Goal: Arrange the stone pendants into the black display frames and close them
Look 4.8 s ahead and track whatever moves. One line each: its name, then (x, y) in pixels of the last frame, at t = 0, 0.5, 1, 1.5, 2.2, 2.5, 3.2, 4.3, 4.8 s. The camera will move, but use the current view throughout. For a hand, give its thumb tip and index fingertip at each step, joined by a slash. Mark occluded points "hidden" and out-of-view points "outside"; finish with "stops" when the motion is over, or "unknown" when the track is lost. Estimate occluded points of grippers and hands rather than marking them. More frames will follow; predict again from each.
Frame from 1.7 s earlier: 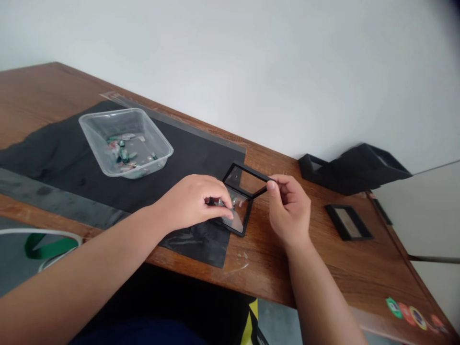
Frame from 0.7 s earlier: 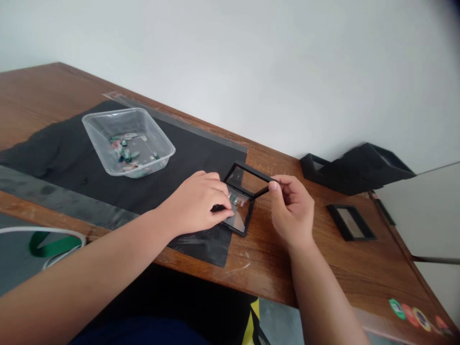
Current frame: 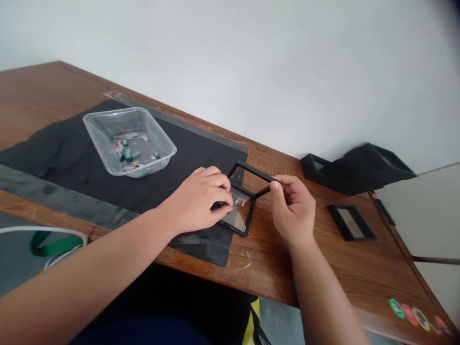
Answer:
shiny teal stone pendant: hidden (226, 203) (227, 204) (228, 207) (231, 208) (230, 209) (232, 212) (227, 203) (227, 203)
left hand: (230, 205)/(229, 209) (227, 207)/(231, 203) (223, 203)/(229, 203) (226, 208)/(228, 210) (228, 208)/(229, 210) (228, 210)/(229, 213) (230, 212)/(235, 215) (199, 162)/(201, 166) (156, 143)/(145, 135)

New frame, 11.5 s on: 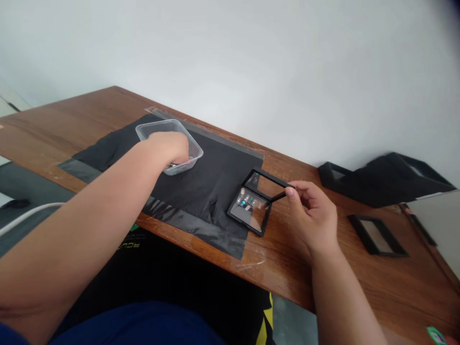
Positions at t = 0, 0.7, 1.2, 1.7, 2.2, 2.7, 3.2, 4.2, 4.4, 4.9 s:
left hand: (188, 163)/(184, 160) (185, 137)/(176, 143) (196, 138)/(191, 142) (268, 217)/(262, 223) (262, 212)/(258, 215) (259, 213)/(257, 214) (257, 213)/(263, 219) (256, 209)/(262, 215) (258, 211)/(260, 217) (259, 208)/(259, 212)

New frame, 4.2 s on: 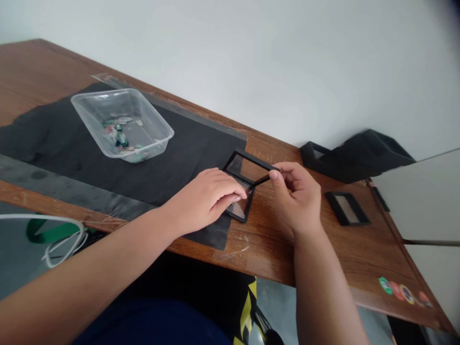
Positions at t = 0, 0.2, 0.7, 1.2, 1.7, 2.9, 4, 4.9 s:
left hand: (239, 195)/(245, 201) (240, 198)/(243, 203) (241, 194)/(241, 198) (239, 197)/(238, 201) (235, 197)/(236, 203) (215, 169)/(224, 164) (228, 199)/(227, 200) (230, 201)/(228, 200)

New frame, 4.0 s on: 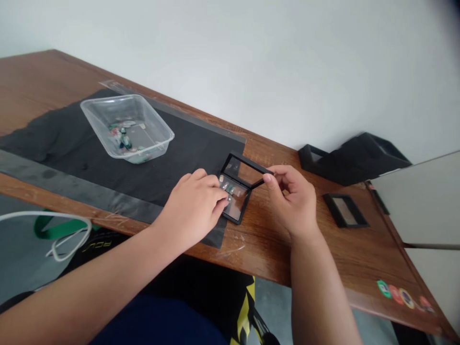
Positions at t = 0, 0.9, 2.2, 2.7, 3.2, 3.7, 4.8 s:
left hand: (225, 199)/(224, 200) (227, 200)/(226, 200) (233, 201)/(234, 204) (227, 199)/(229, 202) (219, 201)/(217, 189) (218, 195)/(220, 196) (213, 192)/(213, 196)

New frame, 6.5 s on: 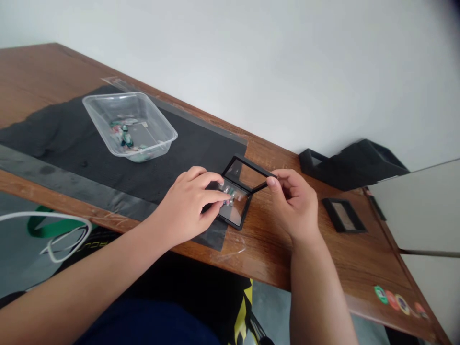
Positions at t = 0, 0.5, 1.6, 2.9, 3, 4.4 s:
shiny teal stone pendant: (228, 202) (230, 209) (226, 211) hidden hidden hidden
left hand: (220, 199)/(229, 200) (219, 198)/(224, 195) (230, 214)/(228, 204) (225, 204)/(229, 208) (224, 203)/(229, 205) (223, 189)/(223, 188)
right hand: (267, 179)/(266, 179) (267, 179)/(266, 179) (266, 179)/(266, 179) (265, 182)/(266, 179) (264, 182)/(265, 180) (260, 177)/(252, 185)

